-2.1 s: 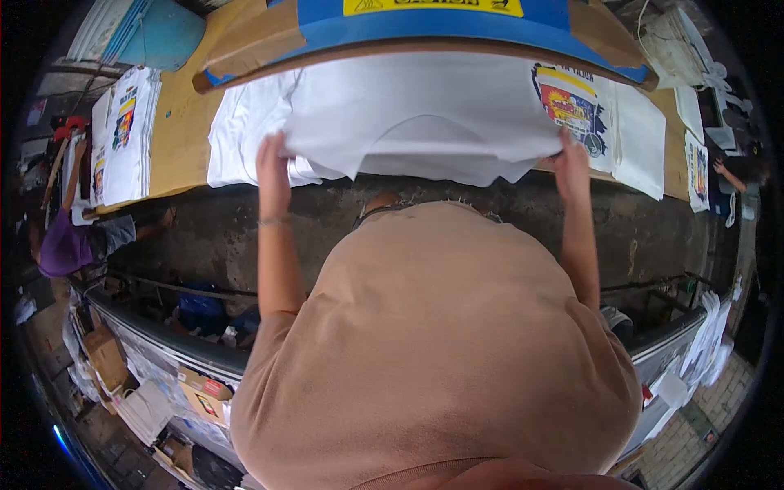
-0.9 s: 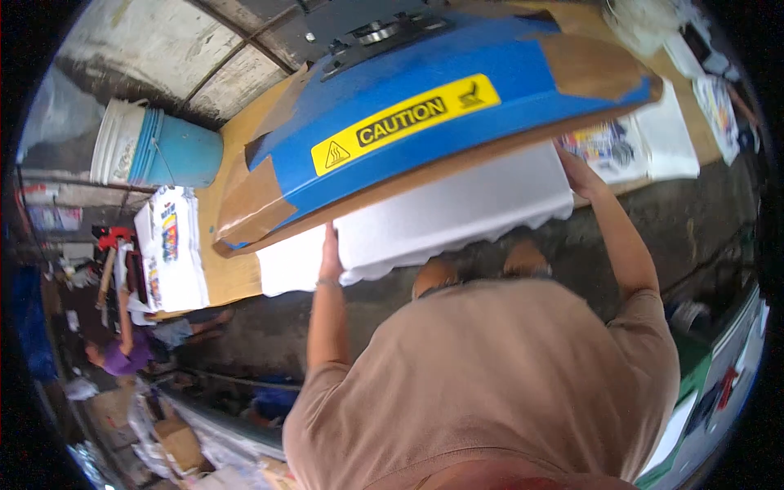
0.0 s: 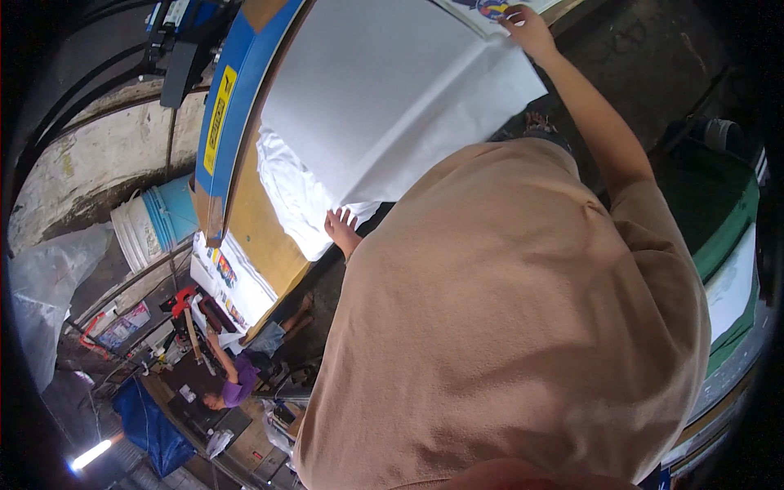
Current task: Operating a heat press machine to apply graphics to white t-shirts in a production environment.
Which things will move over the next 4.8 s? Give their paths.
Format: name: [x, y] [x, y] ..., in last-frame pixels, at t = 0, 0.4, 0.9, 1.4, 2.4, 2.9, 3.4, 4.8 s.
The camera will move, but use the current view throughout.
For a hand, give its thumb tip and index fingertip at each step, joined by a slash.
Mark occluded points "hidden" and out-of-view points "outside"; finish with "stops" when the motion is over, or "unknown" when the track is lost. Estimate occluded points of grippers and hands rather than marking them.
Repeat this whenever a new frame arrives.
graphic transfer sheet: [490, 10] outside outside outside [367, 71] [372, 70] [375, 72] [373, 83]
left hand: [328, 211]/[331, 211] [406, 191]/[410, 188] [504, 55]/[531, 71] [473, 10]/[454, 6] [331, 128]/[314, 123] [331, 120]/[310, 116] [333, 124]/[310, 123] [300, 177]/[294, 170]
right hand: [498, 17]/[508, 12] [470, 28]/[480, 18] outside [634, 38]/[632, 21] [422, 35]/[410, 16] [420, 39]/[408, 14] [422, 42]/[405, 17] outside

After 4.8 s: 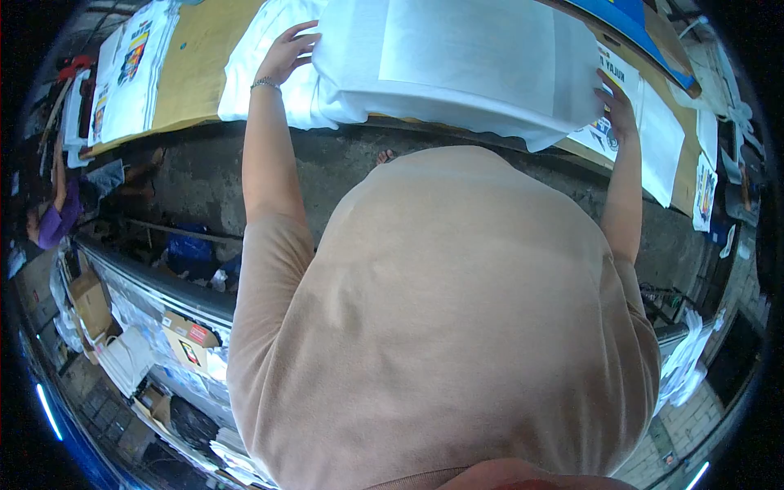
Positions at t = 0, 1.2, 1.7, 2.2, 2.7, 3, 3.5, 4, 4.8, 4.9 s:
plain white t-shirt: [453, 67] [354, 3] stops
blue heat press upper platen with lever: [625, 24] [625, 24] [517, 7] [413, 18] [435, 7] [425, 7] outside stops
plain white t-shirt: [263, 67] [263, 67] [263, 67] [263, 67] [263, 67] [263, 67] [263, 67] [303, 44] [272, 58] [274, 59]
left hand: [319, 35]/[318, 24] outside unknown
right hand: [596, 92]/[595, 75] [656, 94]/[673, 81] [689, 112]/[689, 59] [476, 134]/[480, 112] [494, 128]/[492, 102] [498, 127]/[496, 98] [415, 89]/[448, 54] [344, 39]/[352, 43] [350, 22]/[359, 21] [341, 24]/[351, 24]

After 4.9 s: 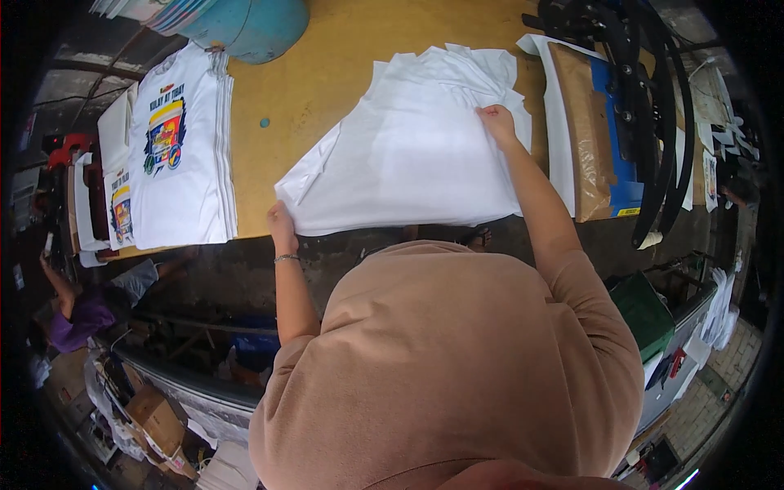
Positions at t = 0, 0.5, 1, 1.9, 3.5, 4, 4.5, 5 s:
plain white t-shirt: [416, 149] [435, 166] [389, 148] [464, 315] hidden hidden hidden hidden
white t-shirt with colorful print: [525, 470] [525, 470] [525, 470] [525, 470] [525, 470] [555, 457] [553, 442] [549, 437]
left hand: [280, 202]/[284, 204] [285, 234]/[288, 218] [175, 210]/[165, 213] [136, 332]/[127, 346] [582, 354]/[579, 349] [589, 395]/[575, 393] [578, 399]/[566, 399] [573, 396]/[567, 395]
right hand: [478, 111]/[485, 110] [524, 110]/[524, 112] [648, 130]/[649, 104] [728, 217]/[732, 204] [575, 383]/[575, 390] [567, 409]/[562, 407] [575, 392]/[569, 395] [554, 419]/[550, 422]

